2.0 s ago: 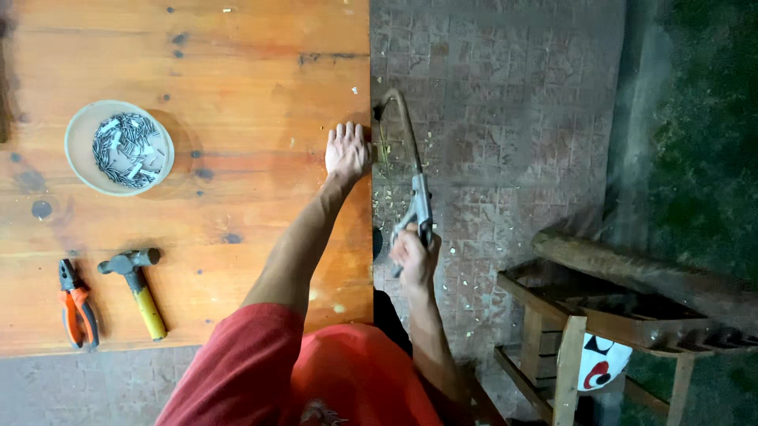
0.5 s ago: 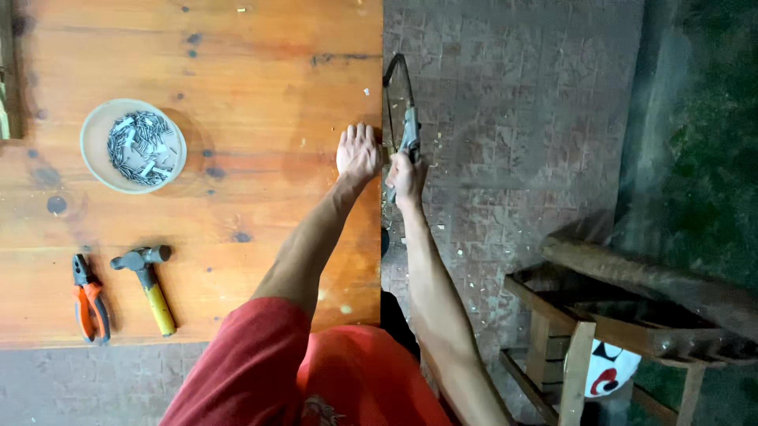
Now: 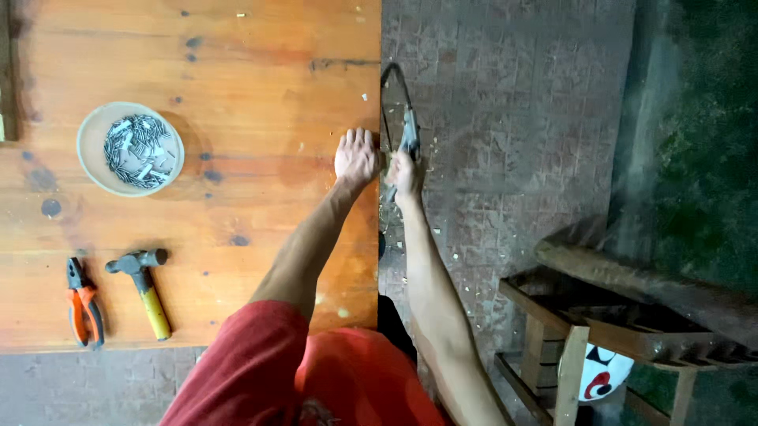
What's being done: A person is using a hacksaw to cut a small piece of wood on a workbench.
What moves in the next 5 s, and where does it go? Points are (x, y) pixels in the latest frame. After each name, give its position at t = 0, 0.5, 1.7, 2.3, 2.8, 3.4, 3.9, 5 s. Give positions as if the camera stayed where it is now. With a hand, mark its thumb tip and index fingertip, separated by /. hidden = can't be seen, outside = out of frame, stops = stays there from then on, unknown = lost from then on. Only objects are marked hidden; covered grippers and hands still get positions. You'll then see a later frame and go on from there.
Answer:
hacksaw with grey handle: (409, 121) (414, 131) (412, 135) (415, 115) (430, 156) (420, 183) (417, 175) (413, 136)
right hand: (394, 158)/(397, 172) (399, 158)/(401, 181) (390, 171)/(396, 190) (399, 152)/(402, 170) (419, 199)/(430, 221) (404, 231)/(412, 252) (400, 222)/(401, 238) (396, 168)/(399, 189)

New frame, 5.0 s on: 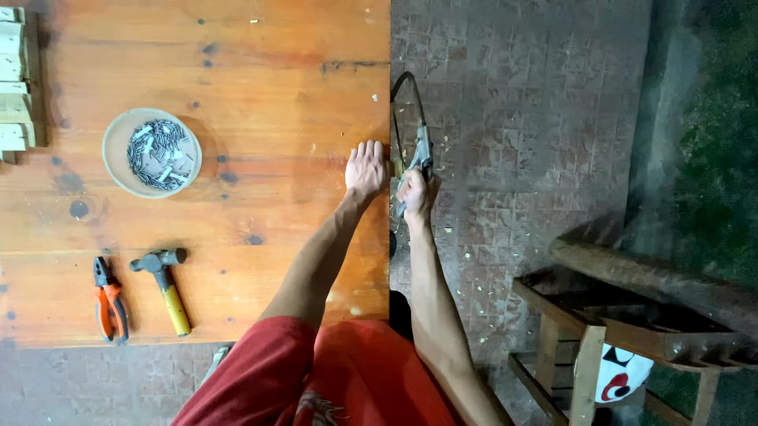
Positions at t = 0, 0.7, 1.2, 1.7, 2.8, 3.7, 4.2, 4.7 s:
hacksaw with grey handle: (422, 136) (444, 136) (443, 158) (430, 182) (425, 169) (423, 168) (425, 177) (428, 178)
right hand: (406, 169)/(408, 189) (438, 146)/(443, 163) (428, 203)/(439, 223) (411, 236)/(417, 251) (404, 212)/(405, 227) (403, 206)/(403, 223) (431, 208)/(410, 235) (440, 213)/(413, 239)

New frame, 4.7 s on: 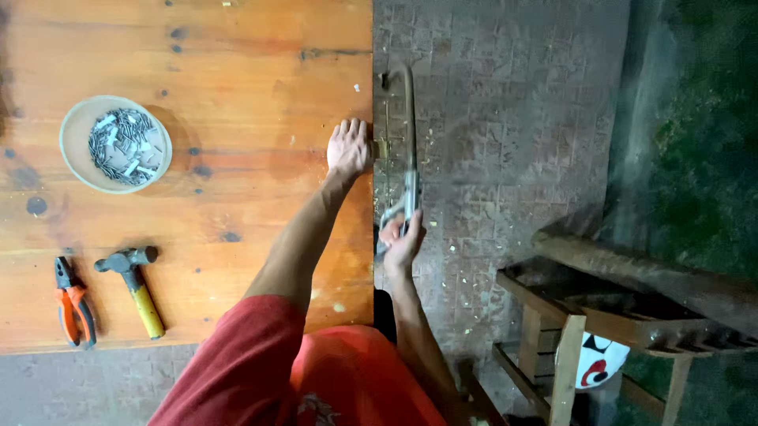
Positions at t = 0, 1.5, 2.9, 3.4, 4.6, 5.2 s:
hacksaw with grey handle: (411, 170) (398, 163) (399, 160) (405, 130) stops
right hand: (423, 207)/(396, 234) (406, 207)/(385, 232) (406, 210)/(383, 231) (414, 152)/(391, 182) (426, 147)/(407, 182) (415, 142)/(395, 175)

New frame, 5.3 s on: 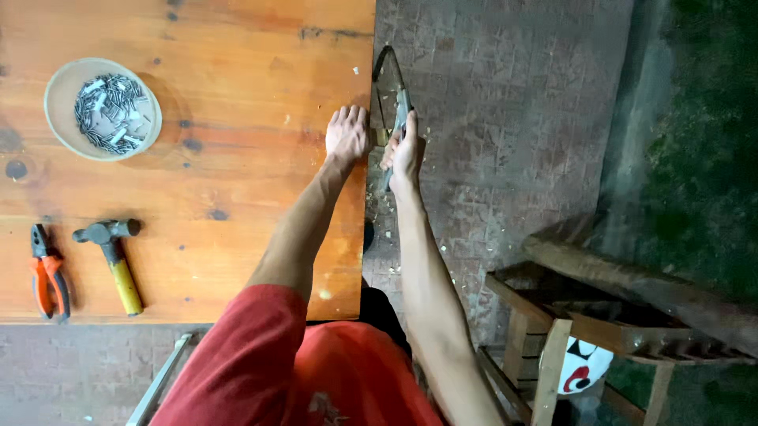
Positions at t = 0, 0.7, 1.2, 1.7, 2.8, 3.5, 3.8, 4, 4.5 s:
hacksaw with grey handle: (402, 104) (410, 131) (413, 146) (412, 139) (420, 139) (417, 150) (413, 154) (406, 121) (411, 109)
right hand: (415, 115)/(392, 151) (425, 154)/(400, 195) (423, 154)/(402, 198) (428, 151)/(404, 193) (435, 166)/(408, 204) (431, 183)/(405, 220) (428, 183)/(401, 222) (419, 145)/(394, 181) (423, 126)/(396, 163)

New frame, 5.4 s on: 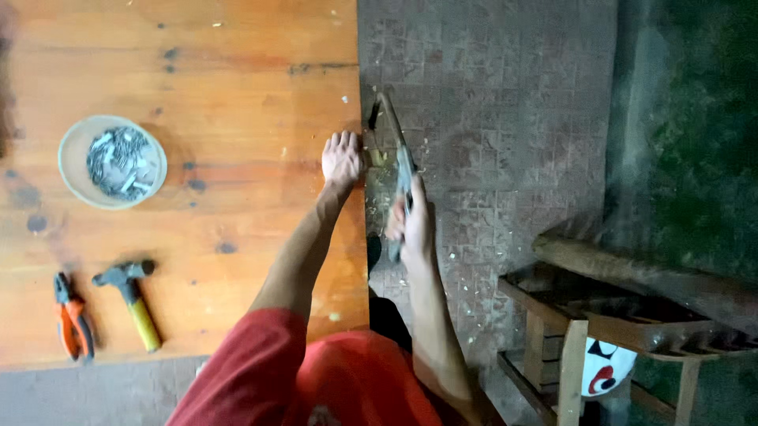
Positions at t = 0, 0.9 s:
right hand: (416, 161)/(401, 209) (400, 172)/(382, 213)

